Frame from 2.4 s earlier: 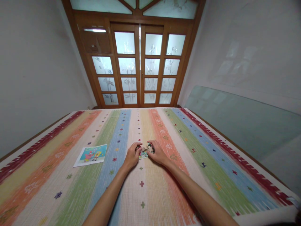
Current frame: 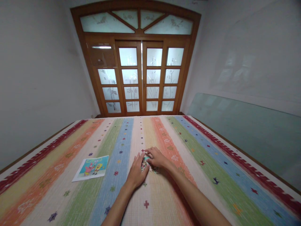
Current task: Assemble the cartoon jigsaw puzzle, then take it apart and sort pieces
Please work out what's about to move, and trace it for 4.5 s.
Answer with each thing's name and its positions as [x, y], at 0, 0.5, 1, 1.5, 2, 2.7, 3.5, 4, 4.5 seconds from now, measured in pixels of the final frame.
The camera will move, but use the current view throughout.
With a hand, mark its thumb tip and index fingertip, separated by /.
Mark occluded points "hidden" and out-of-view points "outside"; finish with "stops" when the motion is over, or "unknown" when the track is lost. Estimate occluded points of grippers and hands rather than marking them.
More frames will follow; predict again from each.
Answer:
pile of jigsaw puzzle pieces: [146, 163] [147, 163] [146, 165] [144, 166] [147, 168] [143, 169] [147, 164] [141, 168] [139, 170]
left hand: [146, 165]/[146, 154] [147, 166]/[148, 157] [145, 162]/[147, 161] [144, 160]/[143, 163] [142, 160]/[144, 160] [139, 157]/[143, 152] [146, 163]/[147, 161] [124, 153]/[134, 154] [136, 177]/[136, 167]
right hand: [148, 160]/[144, 155] [149, 161]/[147, 160] [148, 162]/[145, 162] [146, 163]/[144, 164] [150, 160]/[146, 158] [149, 152]/[144, 152] [161, 155]/[156, 157] [151, 162]/[148, 159] [143, 172]/[141, 163]

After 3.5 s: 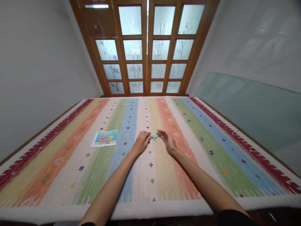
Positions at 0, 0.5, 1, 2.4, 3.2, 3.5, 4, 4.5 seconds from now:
pile of jigsaw puzzle pieces: [151, 137] [147, 141] [145, 142] [145, 142] [144, 142] [144, 143] [144, 142] [139, 142]
left hand: [151, 137]/[151, 135] [131, 128]/[140, 129] [142, 147]/[142, 139] [138, 140]/[139, 140] [141, 141]/[142, 141] [140, 141]/[141, 141] [127, 141]/[127, 135] [116, 151]/[116, 145]
right hand: [165, 131]/[160, 132] [155, 136]/[153, 134] [148, 144]/[146, 137] [151, 143]/[149, 143] [144, 140]/[142, 141] [144, 139]/[142, 140] [145, 147]/[144, 135] [134, 149]/[132, 139]

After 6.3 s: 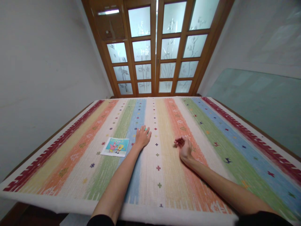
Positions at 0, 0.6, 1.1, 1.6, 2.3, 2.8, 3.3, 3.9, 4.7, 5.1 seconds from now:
pile of jigsaw puzzle pieces: [143, 132] [135, 129] [134, 131] stops
left hand: [150, 133]/[149, 129] [141, 128]/[139, 123] [125, 140]/[120, 135] [126, 138]/[125, 131] [157, 153]/[158, 145] stops
right hand: [182, 136]/[178, 141] [182, 136]/[178, 143] [182, 137]/[178, 144] [188, 139]/[187, 148] [170, 152]/[166, 142] [168, 154]/[164, 144] stops

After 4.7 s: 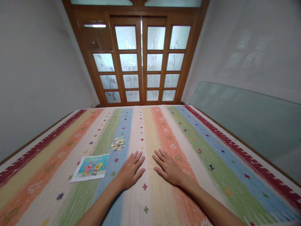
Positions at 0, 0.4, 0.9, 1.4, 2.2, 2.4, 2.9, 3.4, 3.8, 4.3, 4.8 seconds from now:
left hand: [143, 170]/[146, 158] [143, 170]/[146, 158] [143, 171]/[146, 159] [143, 172]/[146, 158] [143, 171]/[146, 158] [143, 171]/[146, 158] [143, 172]/[146, 158] [143, 171]/[146, 158] [143, 171]/[146, 158] [143, 172]/[145, 158] [138, 164]/[140, 155]

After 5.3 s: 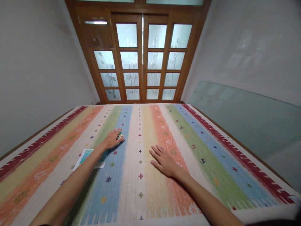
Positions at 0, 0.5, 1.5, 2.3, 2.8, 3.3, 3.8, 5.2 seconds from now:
pile of jigsaw puzzle pieces: [118, 136] [117, 135] [136, 143] [150, 156] [151, 158] [152, 159] [148, 162] [148, 162]
left hand: [124, 138]/[122, 131] [125, 135]/[122, 130] [142, 144]/[141, 137] [155, 157]/[154, 146] [153, 153]/[154, 148] [154, 156]/[153, 145] [148, 150]/[149, 141] [129, 152]/[130, 150]
right hand: [151, 162]/[149, 152] [151, 162]/[149, 152] [153, 158]/[150, 150] [156, 156]/[151, 147] [155, 156]/[150, 148] [155, 156]/[151, 146] [155, 156]/[151, 146] [153, 159]/[150, 151]

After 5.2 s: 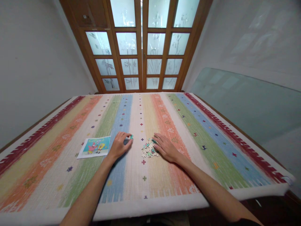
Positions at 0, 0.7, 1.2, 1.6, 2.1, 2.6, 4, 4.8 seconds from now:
turquoise puzzle piece: [132, 137] [125, 134] stops
left hand: [131, 141]/[132, 138] [130, 140]/[130, 138] [137, 143]/[139, 141] [147, 145]/[149, 144] [143, 146]/[146, 146] [145, 153]/[144, 151] [133, 138]/[132, 134] [129, 138]/[128, 133]
right hand: [155, 146]/[151, 139] [155, 147]/[151, 140] [155, 147]/[151, 141] [154, 149]/[150, 145] [155, 150]/[149, 146] [154, 153]/[148, 150] [153, 156]/[149, 150] [153, 156]/[149, 150]

